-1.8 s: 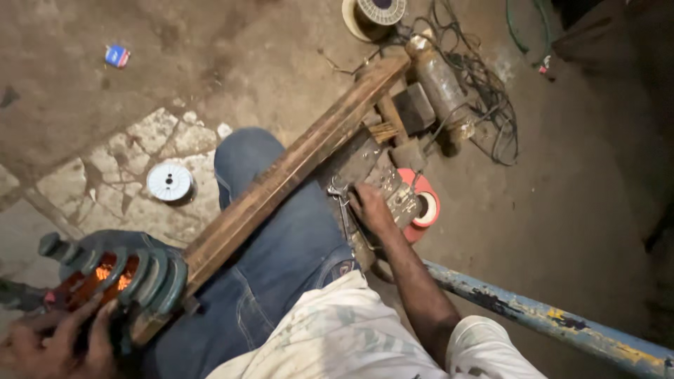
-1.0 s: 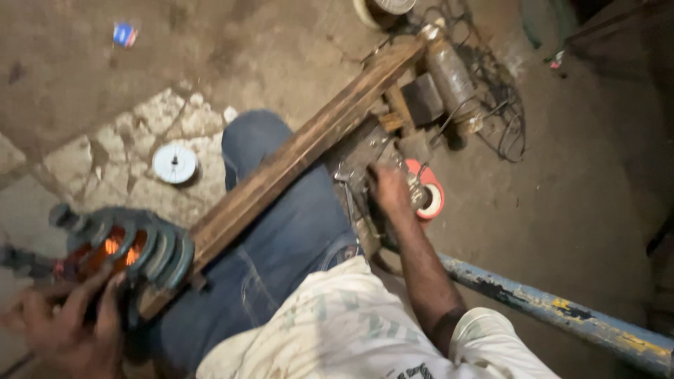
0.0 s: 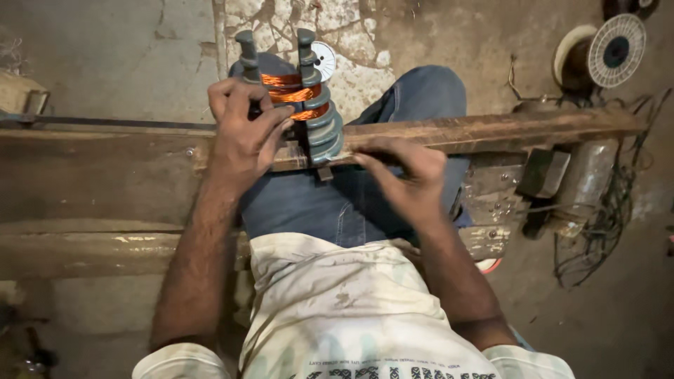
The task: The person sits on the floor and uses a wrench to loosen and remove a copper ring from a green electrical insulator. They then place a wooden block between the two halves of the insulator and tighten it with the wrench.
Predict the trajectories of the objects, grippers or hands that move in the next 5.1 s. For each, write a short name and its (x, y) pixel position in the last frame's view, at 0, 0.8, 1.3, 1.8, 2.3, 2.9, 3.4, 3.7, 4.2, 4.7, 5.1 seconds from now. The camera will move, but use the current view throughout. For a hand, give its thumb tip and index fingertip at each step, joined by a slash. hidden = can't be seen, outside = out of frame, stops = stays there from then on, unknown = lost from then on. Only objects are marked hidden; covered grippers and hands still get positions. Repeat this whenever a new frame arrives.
short white tie wire: (343, 157) (301, 125) (288, 129) (287, 127) (284, 135) (286, 131) (289, 128) (289, 127) (287, 130) (290, 113) (292, 115)
left hand: (288, 126)/(288, 110) (284, 124)/(283, 112) (278, 125)/(272, 116) (278, 123)/(269, 118) (278, 126)/(272, 118) (277, 124)/(274, 113) (276, 123)/(273, 116) (277, 123)/(277, 112) stops
right hand: (360, 156)/(368, 143) (315, 143)/(307, 132) (304, 154)/(295, 139) (303, 150)/(297, 140) (294, 155)/(291, 149) (297, 147)/(294, 139) (293, 157)/(287, 146) (292, 154)/(287, 147) (292, 158)/(287, 151) (309, 111)/(319, 109) (314, 118)/(320, 115)

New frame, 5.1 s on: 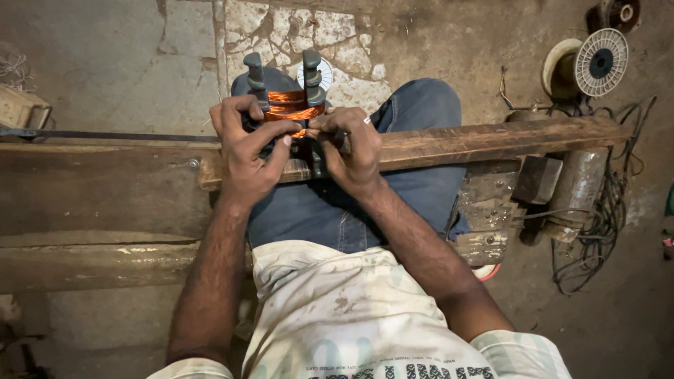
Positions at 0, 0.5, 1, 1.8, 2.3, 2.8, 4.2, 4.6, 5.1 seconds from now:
green stepped insulator with copper coils: (290, 111) (287, 109) (287, 108) (285, 106) (284, 105) (283, 104) (281, 102) stops
left hand: (287, 141)/(292, 126) (286, 147)/(293, 129) (284, 144)/(294, 128) (292, 146)/(297, 134) (291, 142)/(299, 120) (290, 145)/(298, 120) (278, 143)/(289, 116) (274, 144)/(286, 122) (276, 136)/(277, 123)
right hand: (322, 130)/(329, 128) (318, 128)/(328, 121) (322, 141)/(325, 141) (304, 117)/(320, 117) (304, 114)/(320, 97) (310, 110)/(324, 94) (292, 145)/(302, 130) (289, 137)/(302, 117) (291, 134)/(302, 117)

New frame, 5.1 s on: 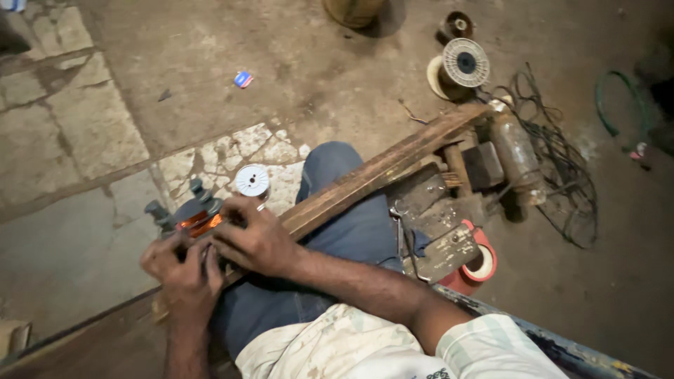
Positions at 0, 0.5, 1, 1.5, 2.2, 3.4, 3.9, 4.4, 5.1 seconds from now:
green stepped insulator with copper coils: (198, 223) (191, 229) (183, 222) (186, 220) (188, 226) (189, 224) (191, 224) (193, 221) (196, 221)
left hand: (213, 251)/(207, 241) (205, 252)/(199, 242) (197, 244)/(188, 238) unknown
right hand: (218, 245)/(219, 227) (224, 249)/(215, 234) (221, 271)/(217, 251) (205, 264)/(192, 248) (218, 252)/(210, 238) (216, 250)/(214, 231) (220, 241)/(213, 230) (221, 248)/(221, 235) (212, 249)/(211, 232)

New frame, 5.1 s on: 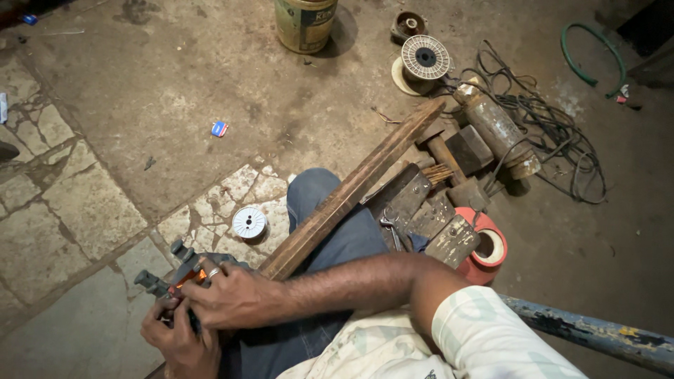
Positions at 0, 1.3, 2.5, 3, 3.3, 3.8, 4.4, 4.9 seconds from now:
green stepped insulator with copper coils: (186, 284) (186, 286) (199, 288) (215, 289) (219, 286) (222, 284) (222, 285) (224, 279)
long slotted wooden plank: (334, 208) (334, 208) (336, 213) (331, 221) (330, 223) (331, 224) (321, 230) (322, 228)
open-ended steel wrench: (393, 235) (393, 235) (393, 235) (393, 235) (393, 235) (411, 241) (275, 275) (166, 352)
offset ring wrench: (413, 257) (413, 257) hidden hidden hidden (431, 264) (299, 288) (178, 358)
left hand: (207, 311)/(188, 298) (200, 303)/(193, 297) (210, 319)/(195, 298) (224, 328)/(213, 306) (222, 328)/(214, 306) (227, 323)/(217, 299) (213, 308)/(200, 294) (236, 292)/(213, 282)
right hand: (206, 309)/(201, 292) (215, 298)/(208, 289) (332, 239)/(314, 224) (396, 194)/(386, 180) (400, 247)/(414, 236) (428, 238)/(433, 235) (337, 233)/(335, 223) (247, 285)/(239, 278)

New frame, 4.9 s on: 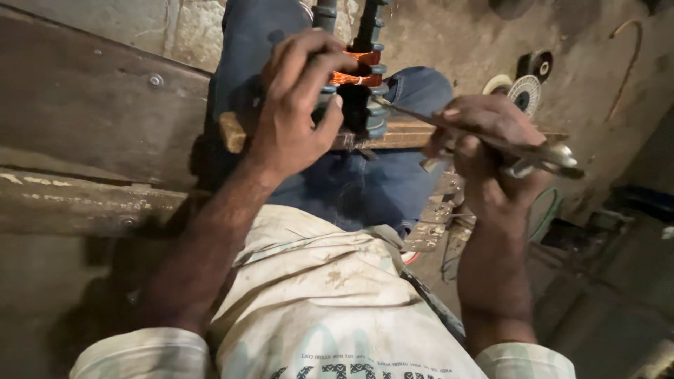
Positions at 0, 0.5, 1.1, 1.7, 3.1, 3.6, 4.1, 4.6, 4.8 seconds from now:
green stepped insulator with copper coils: (348, 74) (345, 69) (341, 65) (334, 61) (329, 61) (330, 56) (341, 59) (333, 55) (332, 53)
open-ended steel wrench: (474, 134) (344, 102) (334, 98) (324, 81) (364, 79) (364, 67) (391, 71) (372, 37) (368, 40)
offset ring wrench: (495, 163) (410, 114) (392, 111) (476, 160) (396, 172) (400, 172) (307, 188) (365, 212) (397, 183)
left hand: (332, 96)/(343, 62) (354, 120)/(358, 100) (356, 120)/(354, 102) (347, 116)/(348, 101) (354, 111)/(331, 102) (354, 105)/(332, 104) (357, 114)/(338, 109) (348, 98)/(333, 91) (344, 95)/(331, 87)
right hand: (463, 140)/(448, 118) (364, 113)/(358, 94) (347, 109)/(351, 91) (538, 137)/(497, 145) (478, 178)/(447, 181) (470, 161)/(445, 181) (285, 217)/(293, 193) (368, 218)/(366, 210) (441, 187)/(418, 186)

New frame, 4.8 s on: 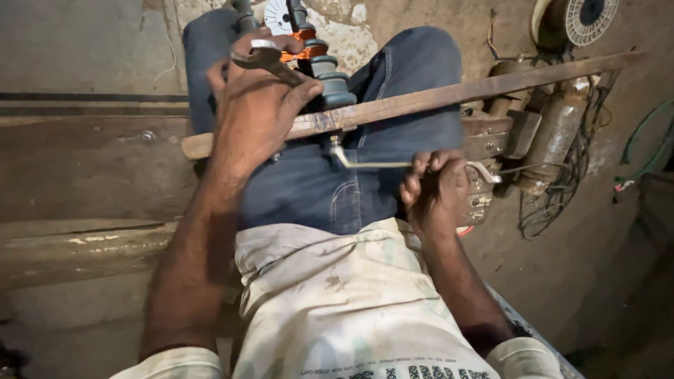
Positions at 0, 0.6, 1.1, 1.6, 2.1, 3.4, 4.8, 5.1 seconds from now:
green stepped insulator with copper coils: (297, 55) (293, 56) (290, 54) (292, 54) (290, 54) (282, 52) (297, 131) (289, 134)
long slotted wooden plank: (413, 102) (420, 99) (421, 97) (428, 98) (430, 97) (428, 97) (433, 116) (438, 116)
open-ended steel wrench: (274, 63) (268, 61) (262, 62) (261, 64) (257, 61) (249, 59) (150, 193) (189, 171)
offset ring wrench: (413, 165) (412, 145) (323, 219) (397, 151) (279, 176) (292, 218) (394, 163) (391, 164)
left hand: (321, 95)/(309, 88) (318, 94)/(308, 91) (313, 94)/(304, 87) (313, 91)/(304, 87) (309, 88)/(297, 85) (303, 84)/(292, 84) (171, 193)/(149, 205) (285, 180)/(217, 111)
right hand: (459, 163)/(434, 166) (452, 133)/(430, 139) (324, 217)/(311, 212) (449, 142)/(425, 145) (288, 188)/(268, 166) (284, 218)/(255, 206) (371, 164)/(375, 142) (367, 164)/(368, 144)

